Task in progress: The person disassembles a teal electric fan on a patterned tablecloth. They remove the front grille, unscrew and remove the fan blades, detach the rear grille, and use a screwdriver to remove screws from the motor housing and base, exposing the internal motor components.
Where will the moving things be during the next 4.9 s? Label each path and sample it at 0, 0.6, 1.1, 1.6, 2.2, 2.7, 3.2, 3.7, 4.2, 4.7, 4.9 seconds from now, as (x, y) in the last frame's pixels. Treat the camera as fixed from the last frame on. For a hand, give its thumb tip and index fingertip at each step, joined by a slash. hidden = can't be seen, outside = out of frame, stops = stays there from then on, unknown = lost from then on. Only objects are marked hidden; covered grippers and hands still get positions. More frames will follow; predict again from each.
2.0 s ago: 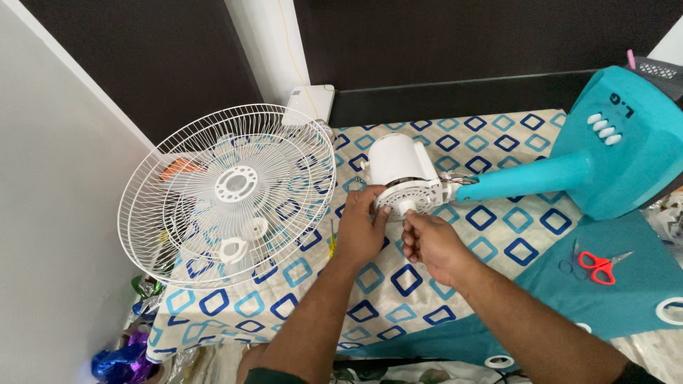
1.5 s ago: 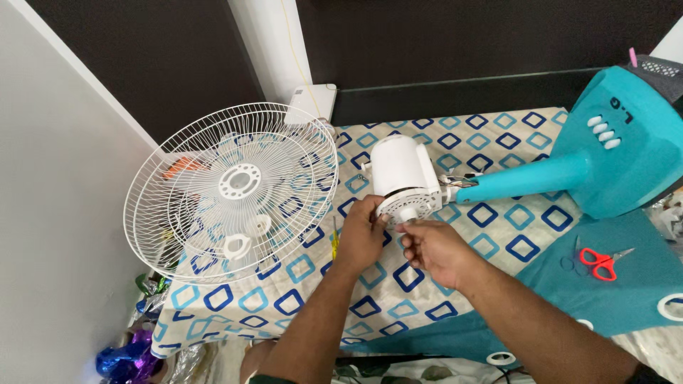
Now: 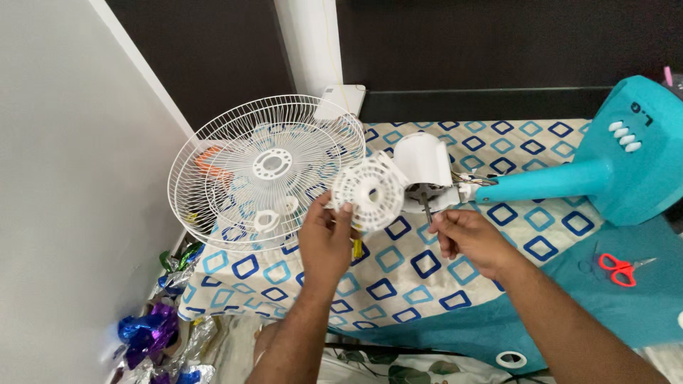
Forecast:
white perforated round motor cover: (370, 194) (295, 197) (289, 199) stops
white plastic motor housing: (424, 163) (424, 163) (424, 163) (426, 169) (436, 200) (438, 203) (426, 203) (432, 203) stops
small white oscillation knob: (390, 160) (390, 160) (390, 160) (390, 160) (398, 202) (400, 203) (398, 204) (403, 198) stops
teal fan base and stand: (619, 162) (619, 162) (619, 162) (619, 162) (601, 137) (606, 136) (605, 145) stops
grey metal fan motor with shaft: (424, 194) (423, 193) (422, 195) (427, 195) (458, 227) (460, 229) (452, 232) (456, 234) stops
left hand: (349, 205)/(342, 193) (281, 198)/(250, 180) (399, 238)/(391, 217) (393, 219)/(383, 203) (420, 210)/(400, 198) (413, 211)/(403, 198) (411, 211)/(405, 204) (403, 196)/(405, 202) (394, 194)/(405, 202) (404, 208)/(396, 197) (395, 195)/(401, 202)
right hand: (439, 216)/(433, 234) (430, 237)/(432, 249) (438, 205)/(428, 223) (429, 209)/(431, 225) (461, 253)/(466, 264) (471, 251)/(487, 255) (409, 218)/(406, 179) (420, 218)/(416, 164) stops

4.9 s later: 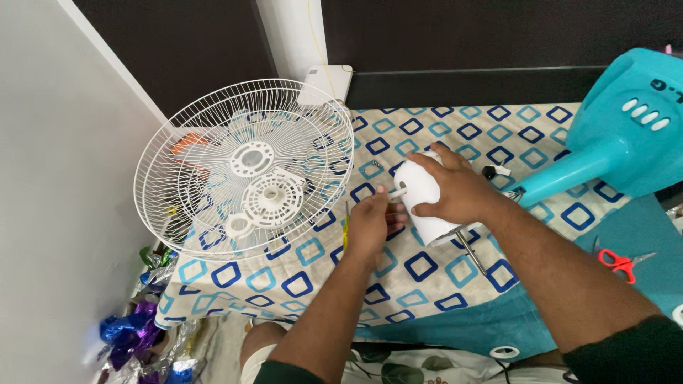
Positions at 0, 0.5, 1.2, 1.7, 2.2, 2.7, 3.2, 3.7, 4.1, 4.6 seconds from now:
white plastic motor housing: (429, 197) (429, 199) (428, 199) (429, 197) (438, 194) (442, 193) (432, 184) (418, 163) stops
small white oscillation knob: (396, 194) (386, 217) (309, 197) hidden hidden hidden hidden hidden hidden hidden
grey metal fan motor with shaft: (456, 233) (458, 232) (458, 233) (459, 232) (459, 230) (465, 225) (452, 216) (422, 197) stops
left hand: (389, 191)/(395, 199) (382, 222)/(377, 222) (325, 191)/(318, 188) (387, 235)/(369, 198) (438, 255)/(446, 206) (460, 226)/(393, 196) (448, 213)/(411, 191) (408, 180)/(385, 167) (407, 184)/(387, 163) (397, 184)/(388, 164)
right hand: (416, 216)/(412, 156) (418, 217)/(416, 157) (419, 215)/(418, 157) (419, 217)/(418, 158) (478, 174)/(486, 158) (503, 224)/(500, 193) (495, 215)/(496, 185) (475, 203)/(483, 172) (469, 208)/(481, 168) (470, 189)/(476, 182)

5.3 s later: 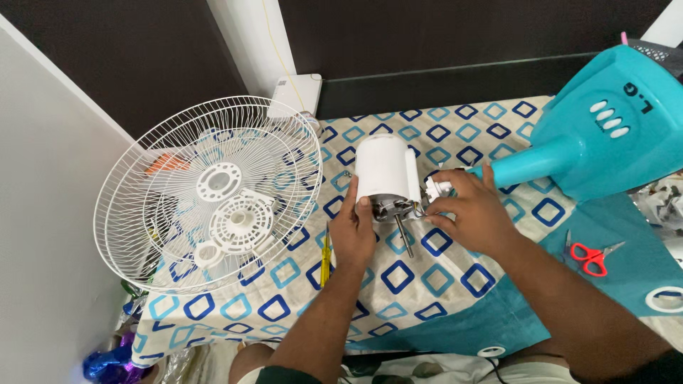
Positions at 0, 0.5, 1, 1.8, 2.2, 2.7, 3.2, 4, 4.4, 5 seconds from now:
white plastic motor housing: (385, 170) (387, 169) (386, 170) (383, 172) (372, 174) (378, 173) (379, 170) (369, 178) (373, 179) (377, 179)
teal fan base and stand: (589, 140) (588, 137) (588, 137) (584, 137) (579, 147) (581, 155) (581, 157) (578, 143) (576, 145) (587, 164)
grey metal fan motor with shaft: (392, 207) (393, 206) (392, 206) (388, 211) (375, 215) (379, 209) (381, 207) (383, 215) (387, 220) (389, 221)
left hand: (366, 197)/(353, 178) (370, 196)/(355, 175) (368, 198)/(355, 176) (355, 201)/(348, 178) (342, 199)/(337, 178) (354, 201)/(339, 181) (363, 178)/(348, 188) (380, 187)/(356, 184) (382, 192)/(353, 177) (382, 189)/(361, 185)
right hand: (430, 223)/(432, 215) (445, 217)/(444, 203) (581, 196)/(602, 187) (602, 168)/(640, 148) (597, 176)/(636, 165) (592, 190)/(640, 175) (630, 137)/(664, 127) (603, 156)/(626, 144) (603, 199)/(632, 186) (586, 231)/(607, 216)

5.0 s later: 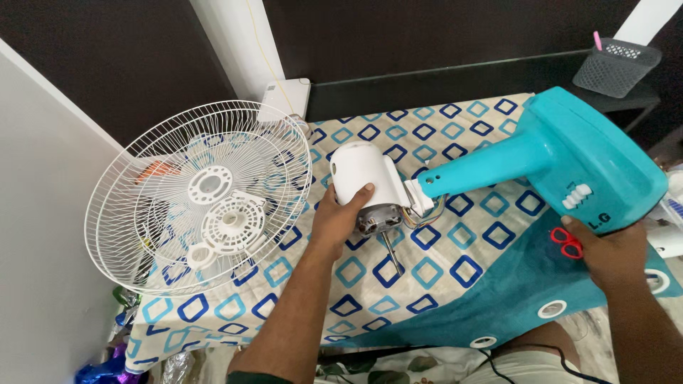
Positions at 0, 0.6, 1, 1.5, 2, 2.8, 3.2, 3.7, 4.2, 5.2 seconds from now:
yellow screwdriver: hidden hidden hidden (315, 253) (429, 249) (461, 148) (447, 146) (445, 141) (442, 139) (429, 145)
left hand: (370, 187)/(351, 184) (347, 204)/(346, 200) (334, 247)/(322, 228) (321, 257)/(307, 233) (415, 243)/(419, 236) (432, 204)/(420, 183) (432, 196)/(424, 172) (432, 195)/(424, 172) (431, 196)/(422, 180) (431, 199)/(422, 179)
right hand: (566, 221)/(585, 206) (575, 223)/(620, 203) (590, 229)/(624, 223) (515, 240)/(527, 237) (449, 273)/(440, 235) (451, 156)/(470, 123) (436, 153)/(451, 123) (434, 153)/(448, 118) (432, 147)/(440, 120) (424, 157)/(420, 124)

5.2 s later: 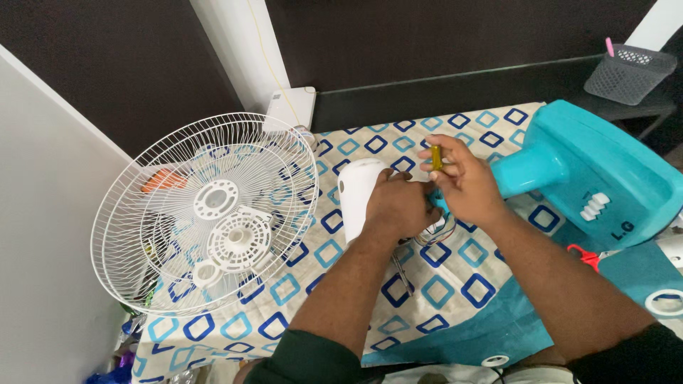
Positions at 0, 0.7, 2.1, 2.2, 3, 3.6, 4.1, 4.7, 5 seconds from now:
white plastic motor housing: (361, 190) (359, 189) (360, 189) (360, 189) (361, 190) (383, 193) (375, 189) (343, 134) (299, 133)
yellow screwdriver: (437, 161) (447, 159) (447, 164) (445, 163) (452, 166) (433, 246) (430, 307) (430, 323) (431, 320)
left hand: (439, 216)/(429, 193) (440, 215)/(432, 190) (439, 214)/(431, 190) (438, 213)/(432, 188) (439, 215)/(432, 189) (390, 170)/(387, 155) (375, 201)/(355, 209) (362, 159)/(316, 144) (296, 156)/(256, 145)
right hand: (432, 172)/(428, 138) (436, 169)/(444, 141) (445, 160)/(438, 136) (443, 162)/(436, 142) (443, 170)/(445, 152) (414, 253)/(415, 249) (391, 247)/(395, 268) (394, 262)/(397, 281) (392, 260)/(400, 279)

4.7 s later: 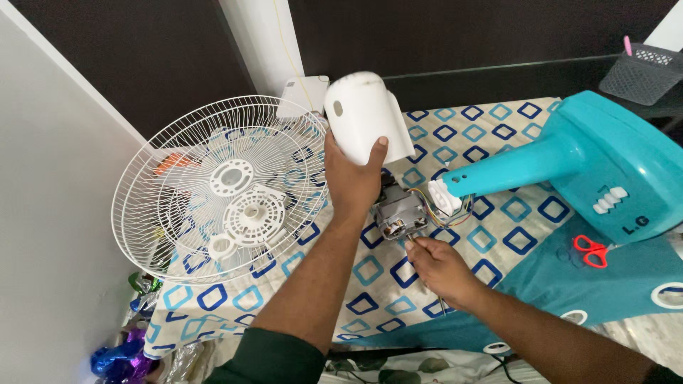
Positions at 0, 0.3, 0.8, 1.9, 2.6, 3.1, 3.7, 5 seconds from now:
white plastic motor housing: (366, 117) (324, 115) (294, 158) (294, 165) stops
yellow screwdriver: (441, 303) (441, 300) (447, 297) (493, 293) (479, 237) (473, 248) (473, 243) (512, 249)
left hand: (385, 140)/(340, 125) (323, 133)/(282, 124) (279, 158)/(253, 158) (401, 233)/(361, 189) (409, 239)/(371, 186) (412, 239)/(371, 187) (412, 240)/(373, 187) (397, 223)/(370, 189)
right hand: (408, 244)/(409, 262) (406, 242)/(412, 261) (402, 249)/(405, 260) (439, 256)/(444, 265) (482, 183)/(467, 199) (473, 189)/(455, 206) (468, 195)/(458, 206) (499, 228)/(483, 210)

